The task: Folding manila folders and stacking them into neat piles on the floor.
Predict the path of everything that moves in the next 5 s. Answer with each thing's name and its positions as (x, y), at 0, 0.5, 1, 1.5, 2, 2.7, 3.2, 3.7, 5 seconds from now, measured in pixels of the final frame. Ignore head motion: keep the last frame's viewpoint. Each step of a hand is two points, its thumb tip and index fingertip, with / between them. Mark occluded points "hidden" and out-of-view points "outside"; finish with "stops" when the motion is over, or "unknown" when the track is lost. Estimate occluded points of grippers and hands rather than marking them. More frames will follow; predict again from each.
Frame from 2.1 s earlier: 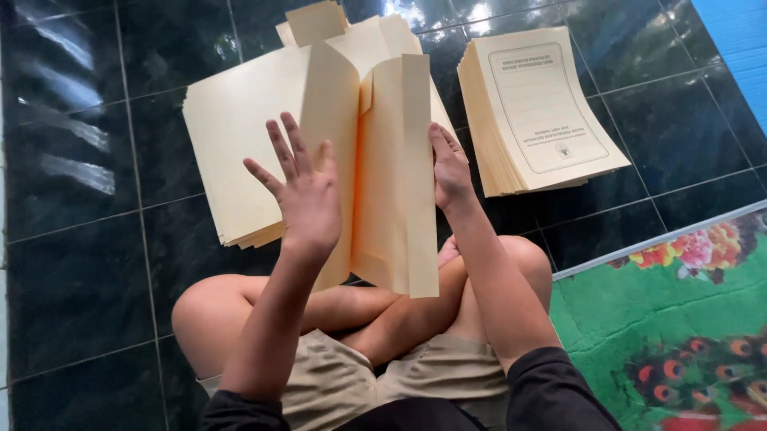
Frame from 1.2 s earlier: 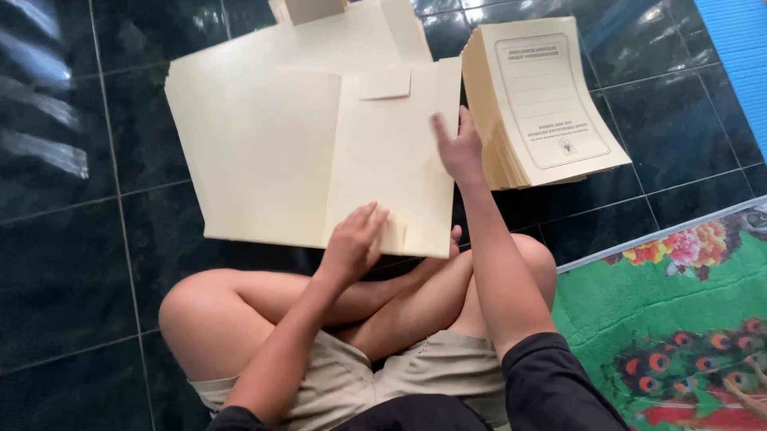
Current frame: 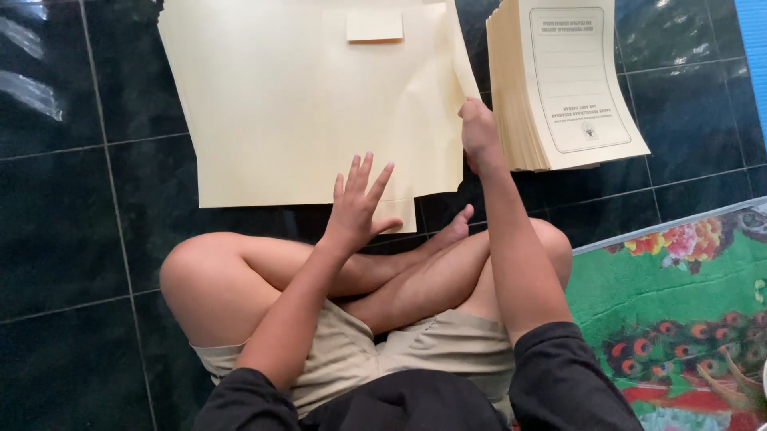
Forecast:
cream manila folder with printed cover: (326, 108) (313, 119) (317, 116) (316, 110) (316, 113) (323, 119) (320, 113) (318, 110) (357, 118)
left hand: (400, 225)/(392, 163) (411, 243)/(398, 167) (394, 212)/(389, 160) (388, 207)/(380, 156) (371, 200)/(376, 152) (380, 209)/(397, 169) (375, 197)/(381, 154) (382, 198)/(393, 161) (402, 222)/(422, 194)
right hand: (465, 109)/(457, 98) (457, 111)/(460, 104) (464, 113)/(467, 108) (455, 107)/(447, 106) (441, 116)/(434, 112) (463, 116)/(451, 113) (430, 148)/(425, 128) (416, 192)/(405, 155) (492, 84)/(471, 80)

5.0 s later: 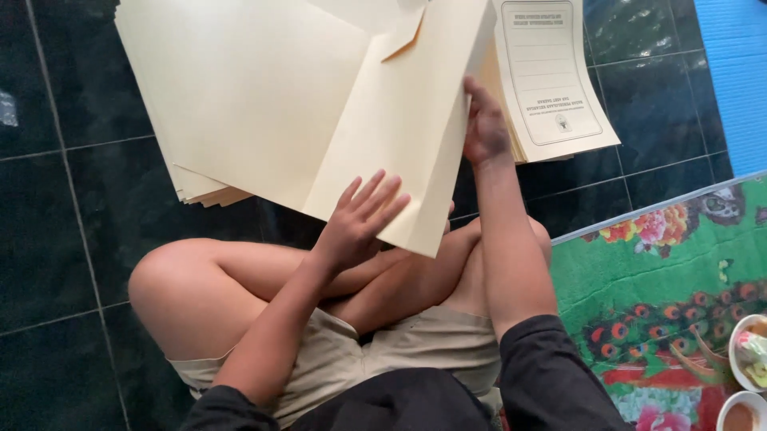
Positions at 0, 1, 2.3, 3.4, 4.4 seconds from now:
cream manila folder with printed cover: (336, 117) (294, 100) (284, 123) (281, 105) (294, 107)
left hand: (384, 224)/(405, 196) (382, 206)/(376, 170) (356, 186)/(347, 155) (348, 180)/(341, 146) (350, 186)/(325, 146)
right hand: (472, 83)/(450, 78) (433, 147)/(450, 102) (311, 77)/(338, 60) (298, 61)/(308, 24) (293, 58)/(343, 27)

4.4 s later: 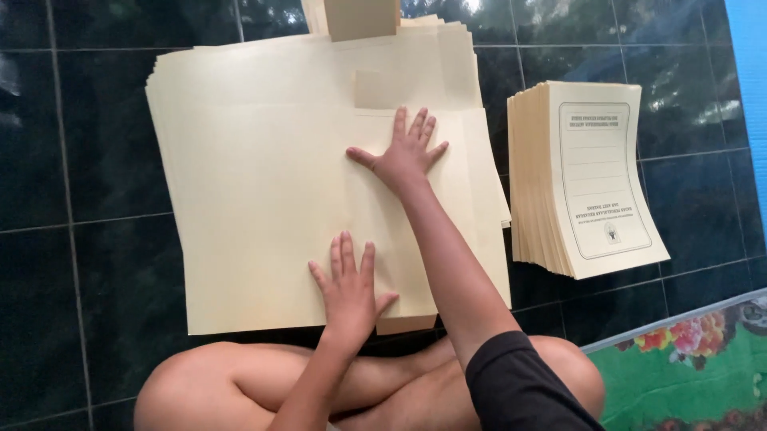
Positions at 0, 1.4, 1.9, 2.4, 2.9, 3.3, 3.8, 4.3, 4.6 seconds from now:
cream manila folder with printed cover: (345, 215) (331, 164) (338, 155) (332, 144) (327, 148) (297, 142) (286, 110) stops
left hand: (394, 297)/(370, 247) (357, 323)/(368, 253) (367, 304)/(381, 275) (380, 292)/(394, 277) (381, 269)/(396, 250) (397, 271)/(400, 255) (574, 282)/(585, 271) (584, 281)/(580, 273) (581, 265)/(577, 260)
right hand: (345, 147)/(402, 112) (390, 270)/(403, 217) (460, 296)/(448, 259) (482, 271)/(467, 244) (487, 248)/(466, 222) (471, 248)/(458, 217) (614, 268)/(601, 240) (623, 244)/(615, 229) (624, 247)/(618, 233)

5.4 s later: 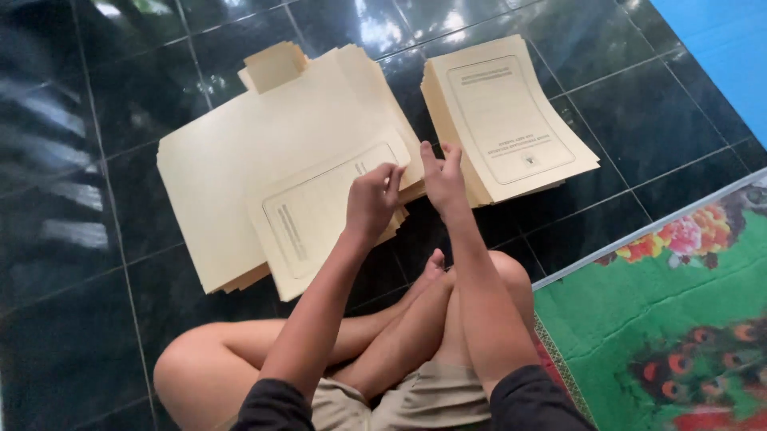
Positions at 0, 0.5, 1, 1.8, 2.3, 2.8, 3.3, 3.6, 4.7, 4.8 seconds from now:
cream manila folder with printed cover: (333, 213) (323, 201) (322, 200) (293, 200) (279, 208) (273, 210) (297, 211) (316, 215) (287, 178) (284, 179)
left hand: (403, 167)/(400, 178) (352, 269)/(333, 234) (327, 247)/(333, 242) (286, 246)/(218, 218) (310, 259)/(283, 227) (347, 270)/(357, 240) (343, 303)/(369, 293) (355, 314)/(378, 306) (342, 257)/(330, 231) (345, 258)/(326, 227)
right hand: (424, 144)/(444, 145) (386, 216)/(394, 211) (363, 224)/(378, 209) (377, 224)/(379, 201) (406, 198)/(403, 177) (380, 206)/(371, 182) (408, 166)/(407, 154) (434, 141)/(435, 137) (390, 174)/(399, 168) (387, 177)/(394, 173)

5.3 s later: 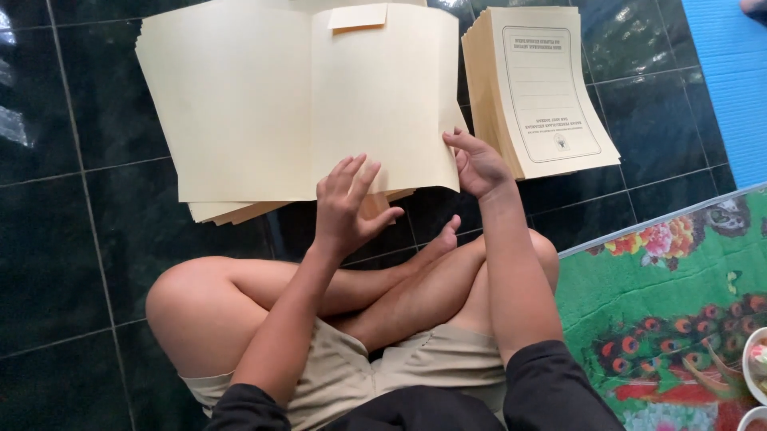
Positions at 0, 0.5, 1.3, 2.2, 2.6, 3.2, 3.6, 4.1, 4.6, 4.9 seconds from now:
cream manila folder with printed cover: (312, 108) (313, 116) (305, 117) (312, 122) (308, 123) (303, 123) (303, 120) (299, 117) (301, 114) (295, 100)
left hand: (405, 212)/(380, 163) (386, 206)/(366, 174) (372, 200)/(357, 158) (360, 175)/(334, 137) (358, 173)/(334, 139) (360, 172)/(334, 139) (367, 183)/(346, 152) (344, 215)/(346, 190) (341, 200)/(336, 182) (341, 187)/(336, 172)
right hand: (445, 134)/(450, 128) (448, 165)/(465, 141) (367, 116)/(376, 93) (320, 68)/(310, 34) (315, 61)/(320, 35) (330, 86)/(357, 61) (357, 154)/(377, 123) (400, 208)/(387, 164) (409, 184)/(401, 162) (406, 169)/(403, 153)

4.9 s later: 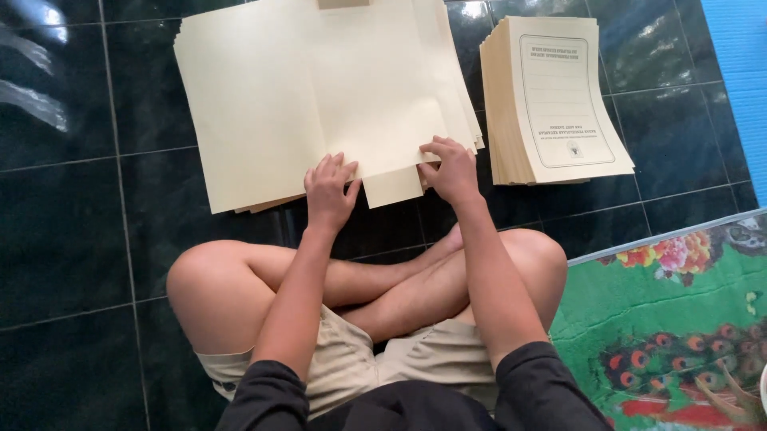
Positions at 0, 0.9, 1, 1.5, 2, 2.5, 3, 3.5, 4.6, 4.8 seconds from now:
cream manila folder with printed cover: (321, 96) (321, 87) (325, 86) (261, 100) stops
cream manila folder with printed cover: (563, 98) (563, 98) (563, 98) (563, 98) (582, 101) (583, 112) (506, 64) (344, 53) (368, 71) (365, 69)
left hand: (360, 181)/(356, 167) (369, 167)/(367, 154) (374, 165)/(371, 150) (525, 146)/(524, 132) (579, 155)/(553, 175) (565, 153)/(553, 168) (461, 125)/(465, 130) (266, 163)/(278, 161) (284, 163)/(267, 134) (291, 161)/(278, 136)
right hand: (424, 167)/(422, 151) (428, 153)/(424, 137) (435, 152)/(433, 130) (583, 139)/(593, 125) (581, 143)/(581, 146) (584, 135)/(587, 140) (522, 121)/(547, 107) (398, 128)/(429, 87) (427, 135)/(429, 133) (423, 132)/(427, 132)

